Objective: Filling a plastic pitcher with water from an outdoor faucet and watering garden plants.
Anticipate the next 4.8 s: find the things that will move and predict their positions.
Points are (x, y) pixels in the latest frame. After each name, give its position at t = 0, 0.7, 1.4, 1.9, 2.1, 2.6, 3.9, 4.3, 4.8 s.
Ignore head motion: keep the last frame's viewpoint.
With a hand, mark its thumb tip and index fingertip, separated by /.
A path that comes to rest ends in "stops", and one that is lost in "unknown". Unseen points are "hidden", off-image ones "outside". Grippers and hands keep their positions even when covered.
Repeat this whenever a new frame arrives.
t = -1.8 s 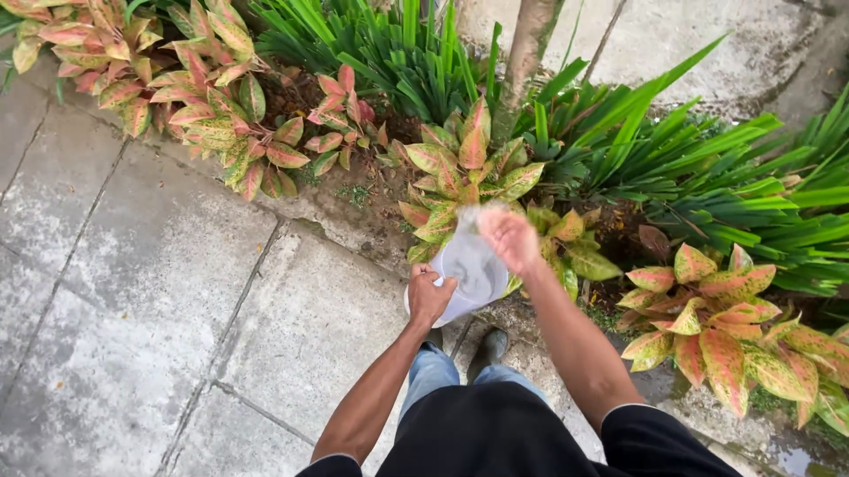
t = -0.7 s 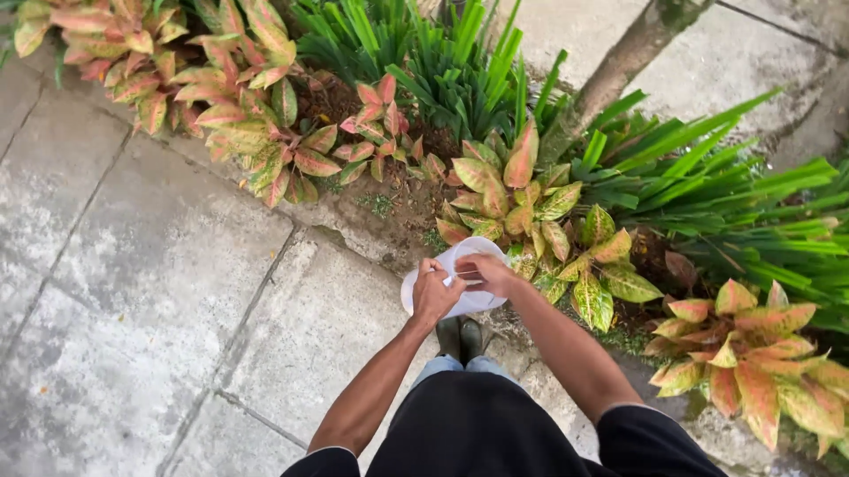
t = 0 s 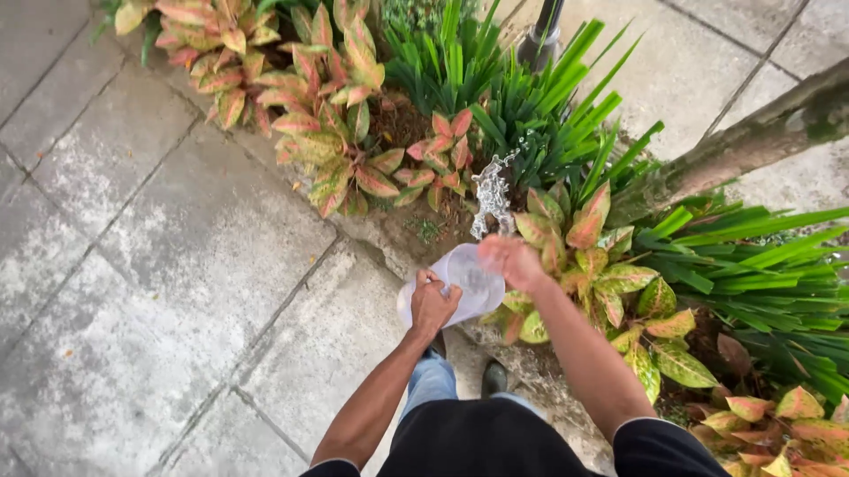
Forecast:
translucent plastic pitcher: (452, 286) (406, 246) (395, 236) (401, 235) (399, 236) (406, 234) (383, 233) (386, 232) (391, 232)
left hand: (455, 287)/(445, 293) (409, 246)/(400, 253) (404, 242)/(390, 242) (413, 256)/(389, 242) (417, 256)/(394, 244) (423, 254)/(396, 243) (388, 262)/(376, 240) (388, 262)/(380, 237) (391, 261)/(382, 236)
right hand: (495, 242)/(482, 238) (450, 198)/(436, 200) (417, 207)/(413, 212) (442, 182)/(436, 181) (423, 208)/(414, 214) (438, 178)/(433, 182) (414, 221)/(407, 227) (413, 224)/(405, 229) (480, 228)/(466, 219)

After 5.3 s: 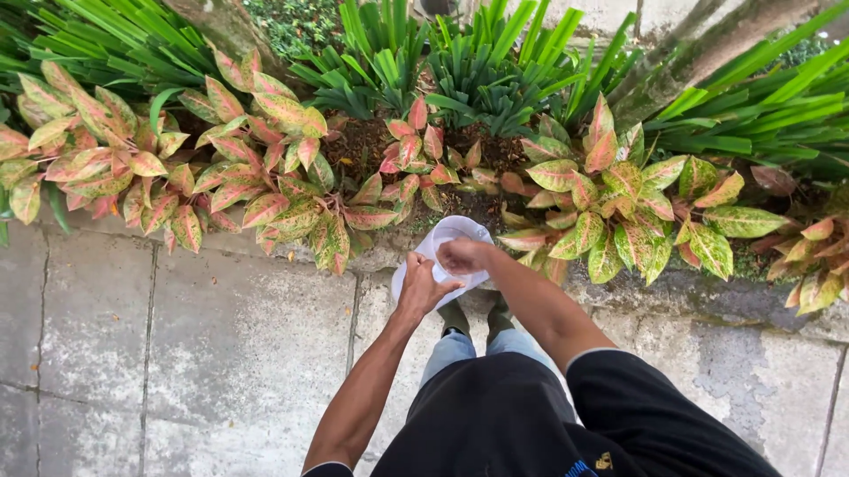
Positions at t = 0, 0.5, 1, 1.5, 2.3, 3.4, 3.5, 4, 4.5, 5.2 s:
translucent plastic pitcher: (443, 262) (431, 262) (421, 257) (412, 256) (418, 244) (471, 184) (497, 179) (592, 168) (645, 158) (626, 163)
left hand: (462, 289)/(434, 268) (451, 287)/(424, 269) (444, 279)/(414, 263) (438, 277)/(411, 260) (442, 257)/(409, 236) (470, 210)/(452, 181) (493, 205)/(469, 179) (631, 200)/(608, 168) (674, 192)/(653, 155) (630, 173)/(591, 172)
right hand: (437, 247)/(437, 258) (424, 240)/(420, 244) (464, 193)/(453, 197) (417, 247)/(411, 255) (472, 186)/(466, 191) (527, 131)/(505, 135) (543, 133)/(520, 136) (622, 150)/(602, 150) (670, 151)/(656, 147) (671, 176)/(649, 189)

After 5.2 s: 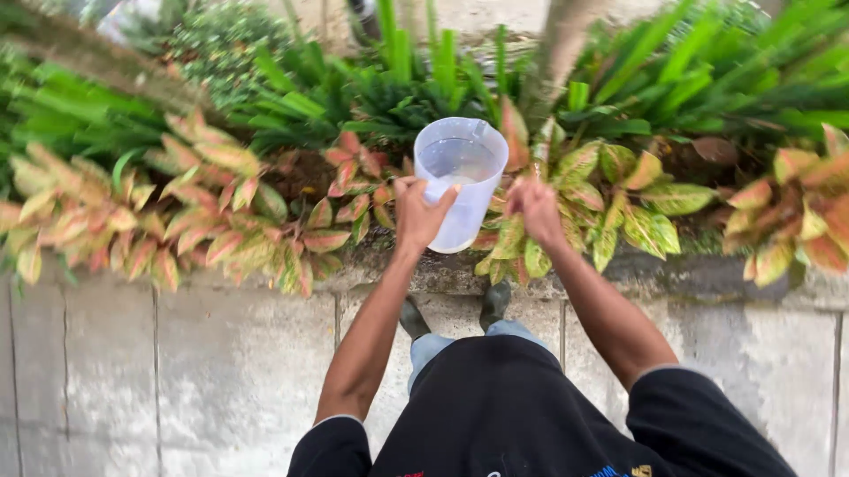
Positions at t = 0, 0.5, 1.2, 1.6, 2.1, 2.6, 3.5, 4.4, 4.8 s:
translucent plastic pitcher: (458, 182) (342, 204) (214, 217) (203, 188) (182, 160) (188, 141) (165, 133) (184, 220) (180, 240)
left hand: (458, 191)/(433, 193) (346, 220)/(348, 220) (222, 310)/(228, 309) (199, 284)/(204, 283) (154, 249)/(161, 248) (146, 238)/(154, 241) (143, 221)/(150, 226) (139, 244)/(143, 242) (143, 239)/(148, 236)
right hand: (523, 183)/(511, 197) (362, 231)/(361, 225) (193, 207)/(232, 208) (181, 184)/(218, 182) (162, 158)/(199, 157) (167, 138)/(208, 137) (142, 127)/(179, 130) (168, 209)/(203, 215) (158, 229)/(197, 237)

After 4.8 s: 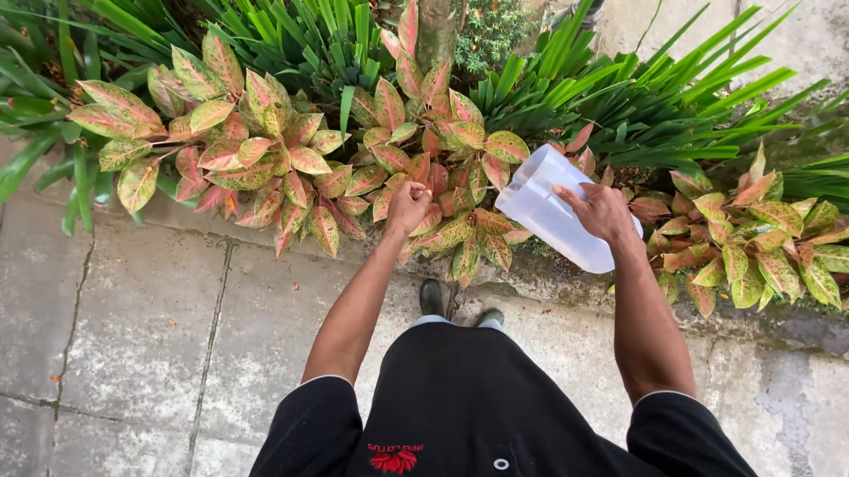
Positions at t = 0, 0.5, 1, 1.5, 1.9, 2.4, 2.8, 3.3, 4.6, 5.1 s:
translucent plastic pitcher: (566, 208) (560, 188) (585, 197) (568, 201) (628, 208) (749, 255) (847, 334) outside outside outside
left hand: (430, 192)/(422, 190) (430, 187)/(422, 184) (435, 183)/(428, 177) (442, 188)/(436, 184) (465, 193)/(457, 188) (567, 218)/(553, 207) (791, 357)/(781, 336) outside outside outside
right hand: (557, 191)/(574, 207) (546, 165)/(566, 183) (560, 167)/(583, 183) (526, 187)/(551, 190) (567, 202)/(593, 200) (684, 257)/(703, 246) outside outside outside outside

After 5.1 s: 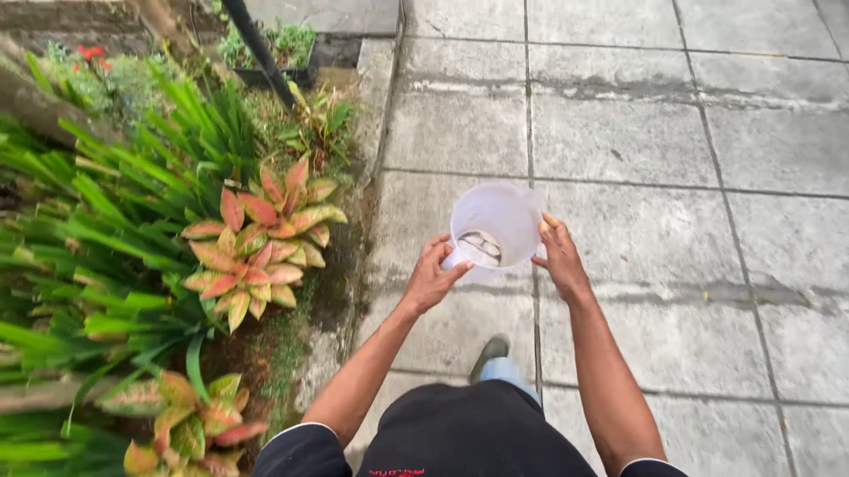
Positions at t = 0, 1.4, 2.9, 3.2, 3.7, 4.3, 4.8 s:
translucent plastic pitcher: (495, 232) outside outside outside outside outside outside
left hand: (470, 266)/(456, 263) outside outside outside outside outside outside
right hand: (543, 226)/(543, 216) outside outside outside outside outside outside

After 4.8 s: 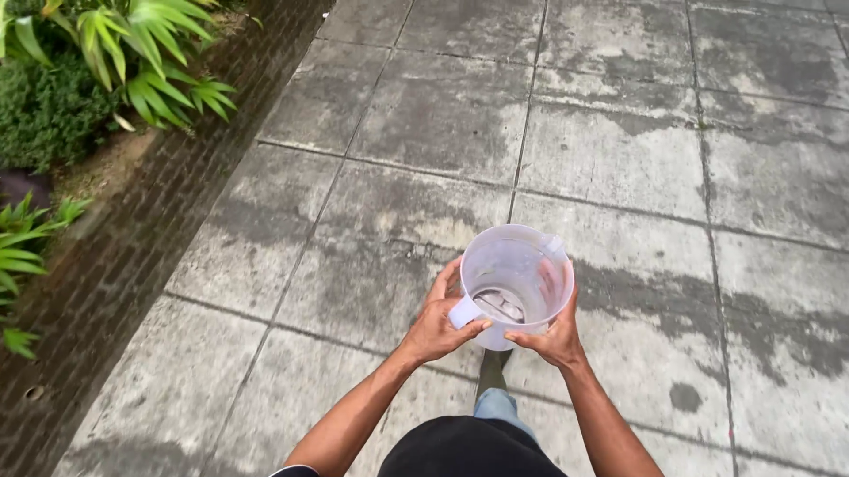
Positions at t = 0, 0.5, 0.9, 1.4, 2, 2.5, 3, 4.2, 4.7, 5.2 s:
translucent plastic pitcher: (513, 284) (512, 62) outside outside outside outside outside outside outside outside
left hand: (486, 325)/(484, 300) (503, 90)/(497, 81) outside outside outside outside outside outside outside outside
right hand: (509, 337)/(566, 261) (519, 99)/(545, 43) outside outside outside outside outside outside outside outside

